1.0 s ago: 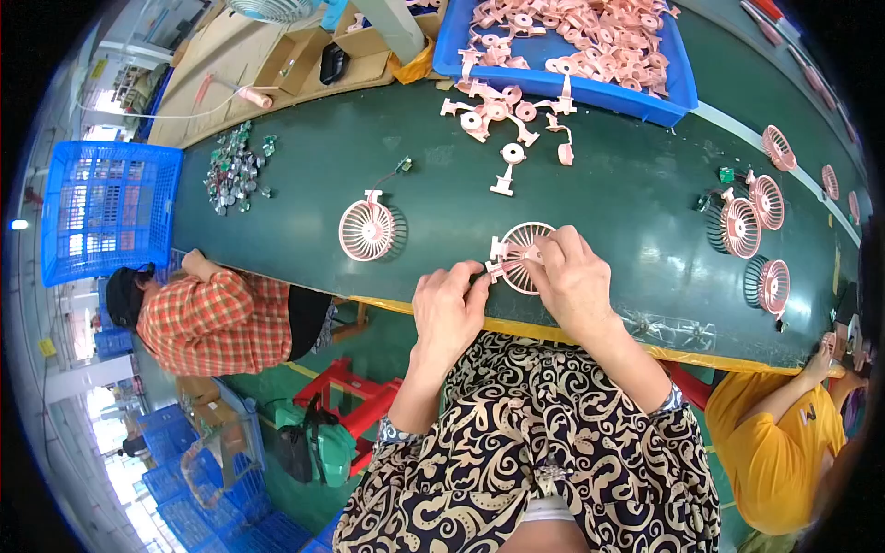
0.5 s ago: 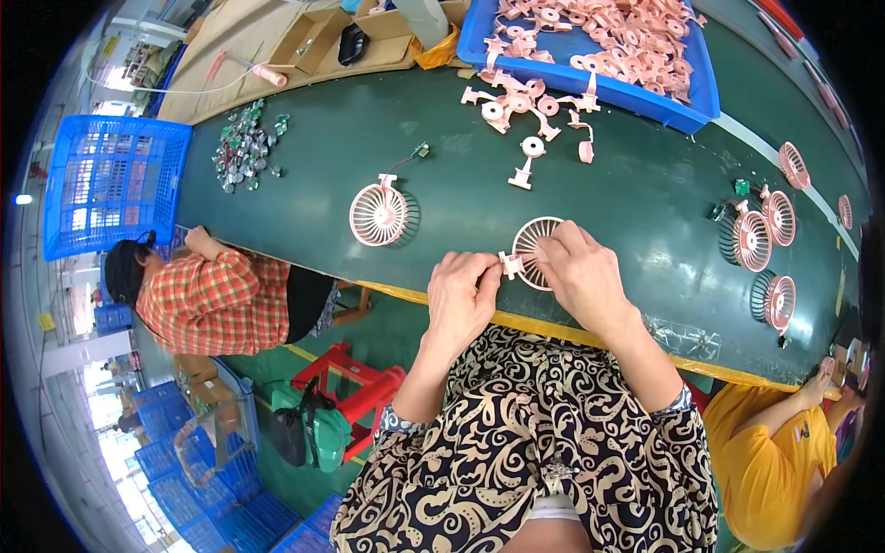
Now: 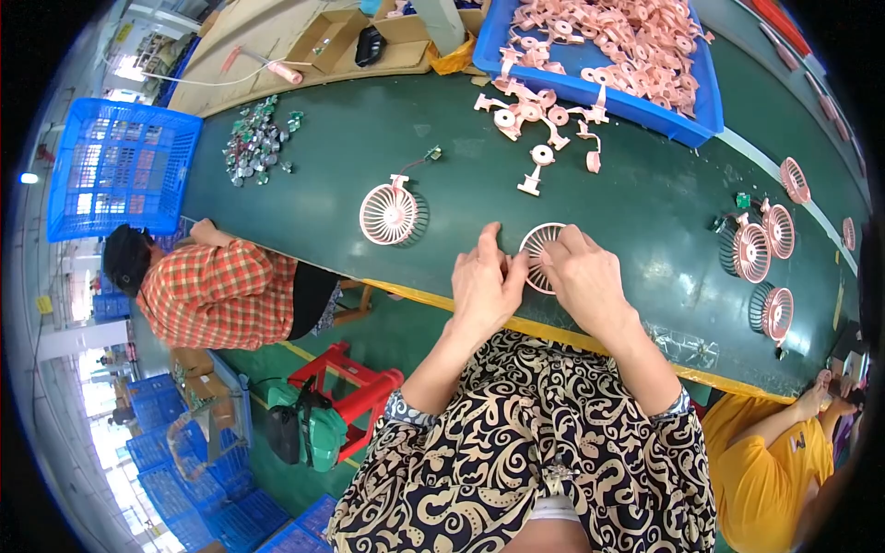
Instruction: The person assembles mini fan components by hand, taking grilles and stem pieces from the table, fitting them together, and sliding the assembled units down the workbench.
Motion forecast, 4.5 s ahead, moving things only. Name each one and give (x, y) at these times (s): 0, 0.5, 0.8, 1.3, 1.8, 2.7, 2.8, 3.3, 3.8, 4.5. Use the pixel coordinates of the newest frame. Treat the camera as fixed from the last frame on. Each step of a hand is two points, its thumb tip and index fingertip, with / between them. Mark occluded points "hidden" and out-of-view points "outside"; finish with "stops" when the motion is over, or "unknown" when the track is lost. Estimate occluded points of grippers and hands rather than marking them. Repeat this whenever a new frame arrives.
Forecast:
pink round fan grille: (549, 259) (635, 244) (745, 252) (747, 243) stops
pink round fan grille: (389, 214) (389, 214) (392, 215) (513, 248) (511, 255) (524, 264) (527, 265) (539, 270) stops
pink plastic stem piece: (577, 254) (620, 243) (671, 239) (739, 234) stops
pink plastic stem piece: (593, 151) (593, 151) (593, 151) (593, 145) (594, 214) (600, 242) (571, 251) (525, 265) (523, 271) hidden
left hand: (522, 256)/(495, 227) (430, 226)/(413, 202) (395, 232)/(380, 209) (509, 301)/(512, 262) (471, 260)/(466, 240) (485, 263)/(478, 255) (487, 267)/(480, 258) (499, 274)/(493, 273) (494, 267)/(489, 266) (514, 260)/(497, 237)
right hand: (547, 265)/(552, 257) (623, 277)/(640, 248) (722, 249)/(737, 242) (590, 158)/(604, 150) (596, 240)/(596, 215) (604, 259)/(613, 238) (579, 267)/(587, 245) (538, 276)/(545, 259) (538, 280)/(541, 268) (536, 283)/(543, 268)

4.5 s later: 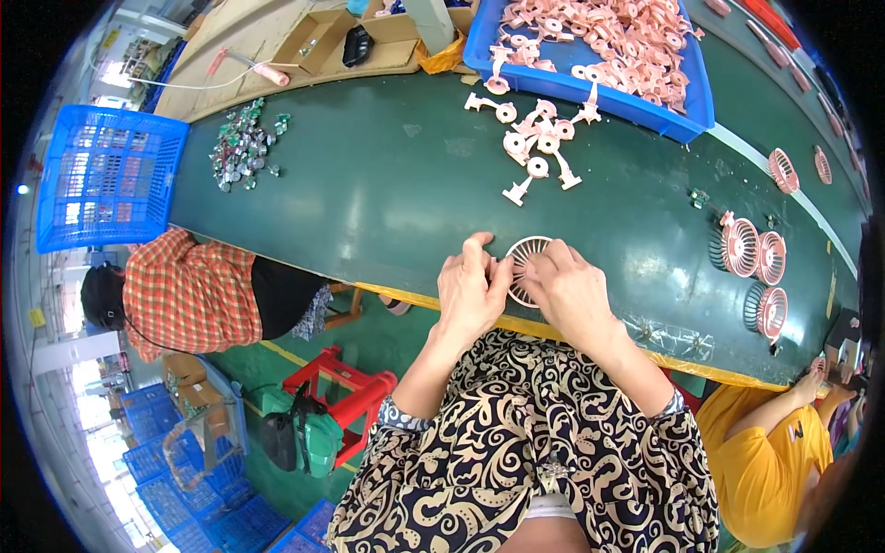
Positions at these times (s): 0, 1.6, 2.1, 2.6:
pink round fan grille: (535, 271) (756, 225) (756, 225) hidden
heap of pink stem pieces: (608, 46) (608, 46) (600, 31) (586, 37)
left hand: (505, 260)/(488, 238) (495, 248)/(488, 232) (526, 111)/(505, 67) (570, 98)/(517, 32)
right hand: (528, 283)/(535, 268) (616, 138)/(630, 112) (618, 73)/(640, 54) (638, 12)/(668, 3)

